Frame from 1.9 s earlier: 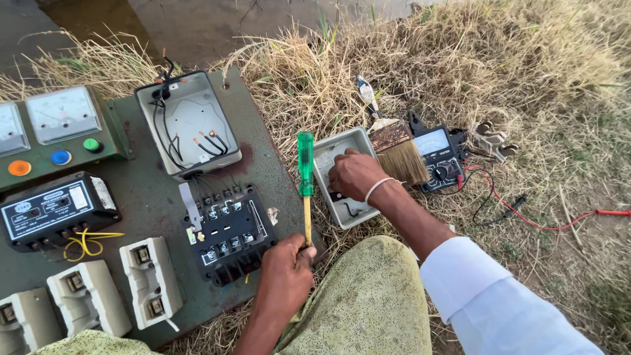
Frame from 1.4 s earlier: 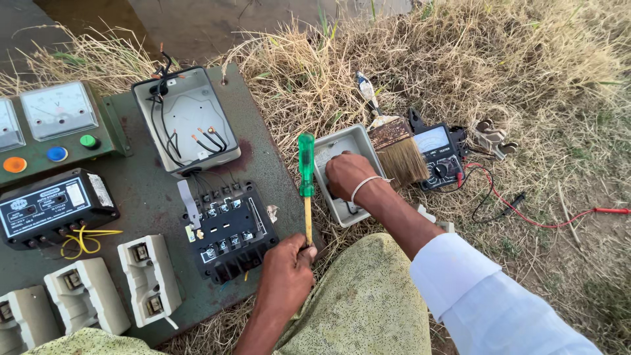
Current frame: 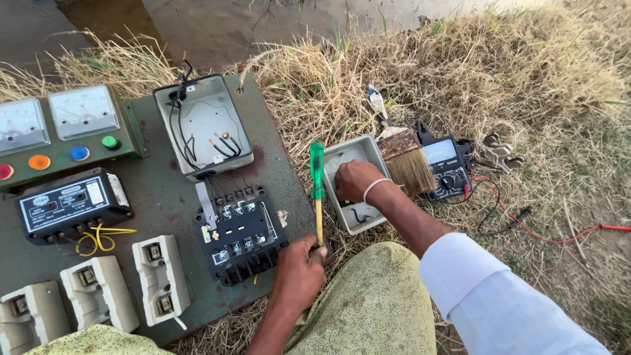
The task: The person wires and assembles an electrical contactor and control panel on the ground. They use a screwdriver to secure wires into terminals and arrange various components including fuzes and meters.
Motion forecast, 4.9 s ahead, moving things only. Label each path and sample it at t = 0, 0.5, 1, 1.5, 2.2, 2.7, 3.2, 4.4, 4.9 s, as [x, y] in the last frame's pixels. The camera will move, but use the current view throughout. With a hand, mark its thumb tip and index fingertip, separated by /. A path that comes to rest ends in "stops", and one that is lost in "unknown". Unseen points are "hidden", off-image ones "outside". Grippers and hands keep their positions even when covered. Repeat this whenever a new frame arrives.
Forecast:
green-handled screwdriver: [317, 197] [325, 175] [313, 165] [316, 152] [231, 150] [206, 160] stops
left hand: [324, 252]/[319, 239] [338, 225]/[338, 227] [332, 214]/[336, 215] [336, 205]/[338, 204] [250, 236]/[255, 227] [223, 235]/[216, 223] [222, 235]/[221, 223] stops
right hand: [342, 192]/[346, 190] [341, 187]/[348, 187] [338, 182]/[339, 185] [340, 199]/[341, 202] [282, 214]/[281, 213] [263, 215]/[264, 209] [255, 228]/[255, 215] [248, 229]/[257, 215] [243, 236]/[261, 209]

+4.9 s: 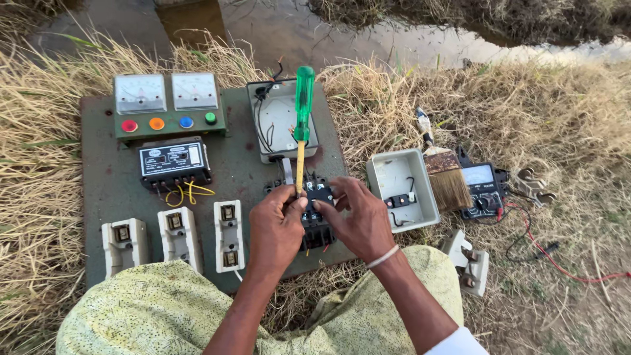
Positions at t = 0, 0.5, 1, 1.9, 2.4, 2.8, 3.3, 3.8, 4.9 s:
green-handled screwdriver: [302, 139] [302, 138] [305, 141] [320, 150] [344, 158] [360, 162] [382, 155] [375, 152] [359, 166]
left hand: [305, 199]/[302, 193] [304, 199]/[301, 192] [305, 201]/[301, 193] [305, 201]/[302, 191] [312, 205]/[311, 194] [316, 206]/[319, 194] [308, 199]/[319, 185] [315, 206]/[329, 188] [326, 199]/[327, 185]
right hand: [319, 205]/[335, 186] [325, 198]/[340, 199] [329, 197]/[336, 194] [325, 193]/[337, 192] [325, 202]/[333, 194] [338, 208]/[344, 183] [353, 180]/[361, 165] [349, 179]/[359, 162] [329, 185]/[337, 171]

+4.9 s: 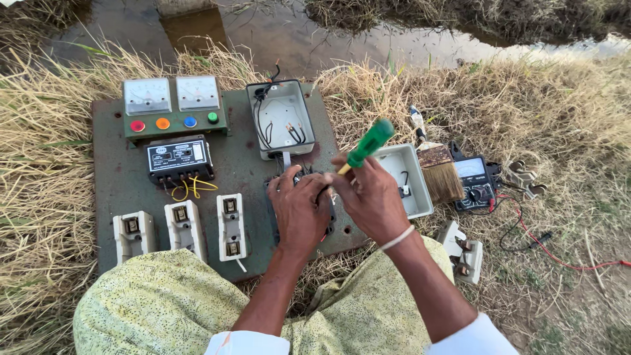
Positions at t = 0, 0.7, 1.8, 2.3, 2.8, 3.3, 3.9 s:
left hand: [327, 192]/[327, 178] [329, 205]/[322, 174] [336, 201]/[323, 184] [334, 200]/[322, 185] [331, 196]/[322, 184] [332, 200]/[322, 184] [338, 195]/[321, 183]

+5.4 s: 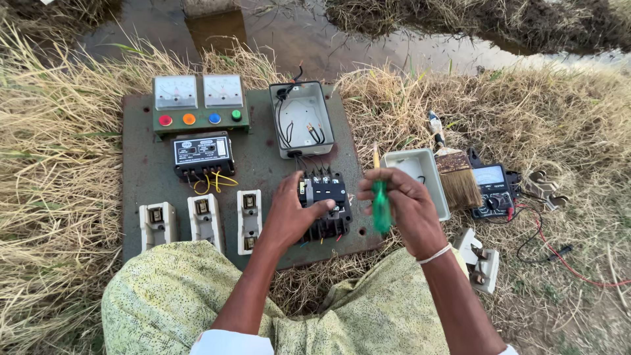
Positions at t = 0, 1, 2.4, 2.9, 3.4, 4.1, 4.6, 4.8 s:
green-handled screwdriver: [379, 187] [352, 178] [315, 161] [310, 187] [305, 198] stops
black contactor with grey lever: [322, 194] [312, 189] [293, 191] [253, 176] [246, 171] stops
left hand: [334, 206]/[296, 172] [329, 210]/[284, 165] [303, 199]/[286, 168] [271, 177]/[241, 148] [263, 178]/[232, 148] [265, 182]/[232, 148] stops
right hand: [380, 186]/[369, 179] [336, 207]/[340, 169] [317, 184]/[313, 142] [318, 209]/[322, 184] [317, 222]/[317, 196] stops

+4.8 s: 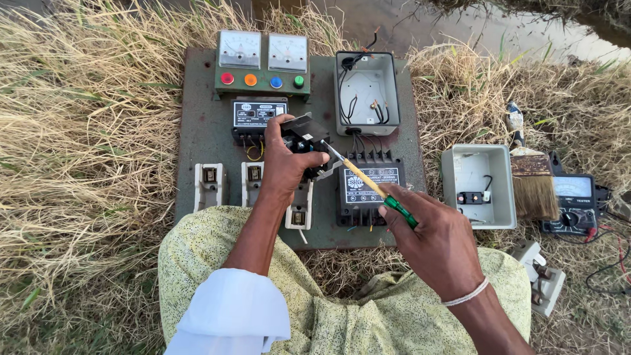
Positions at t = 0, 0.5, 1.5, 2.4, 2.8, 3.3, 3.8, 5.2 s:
green-handled screwdriver: [373, 186] [372, 185] [376, 189] [355, 200] [355, 202] [356, 201] [349, 198] [350, 202]
black contactor with grey lever: [306, 147] [309, 145] [300, 141] [284, 143] stops
left hand: [326, 161]/[295, 117] [328, 163]/[297, 118] [311, 148]/[284, 118] [280, 131]/[262, 122] [283, 133]/[262, 122] [290, 136]/[265, 119] [296, 140]/[266, 117] [300, 142]/[269, 117]
right hand: [385, 213]/[387, 184] [389, 210]/[387, 188] [389, 206]/[385, 189] [366, 219]/[372, 197] [368, 221]/[372, 201] [370, 221]/[373, 202] [369, 220]/[366, 200] [370, 223]/[368, 201]

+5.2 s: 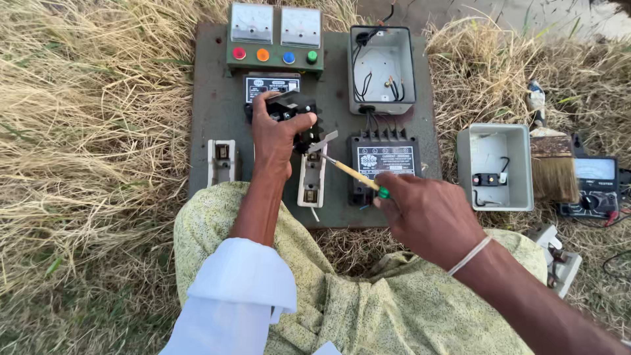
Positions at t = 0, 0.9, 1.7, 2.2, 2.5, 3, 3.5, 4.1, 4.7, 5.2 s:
green-handled screwdriver: [363, 179] [387, 149] [388, 215] [347, 234] [347, 234] [347, 234] [352, 252] [456, 172] [474, 161] [476, 155]
black contactor with grey lever: [299, 124] [330, 131] [382, 168] [386, 179] [389, 162] [328, 148] [348, 160] [399, 158] [409, 155] [423, 147]
left hand: [313, 119]/[281, 94] [326, 114]/[320, 104] [398, 152]/[385, 138] [414, 150]/[393, 140] [383, 162]/[367, 139] [314, 150]/[318, 129] [332, 164]/[337, 136] [388, 164]/[376, 134] [408, 150]/[405, 123] [421, 132]/[439, 125]
right hand: [382, 201]/[381, 180] [397, 167]/[399, 152] [395, 193]/[399, 161] [413, 170]/[392, 166] [403, 155]/[391, 152] [352, 207]/[357, 209] [332, 223]/[345, 209] [432, 176]/[427, 167] [431, 172]/[424, 158] [423, 174]/[421, 168]

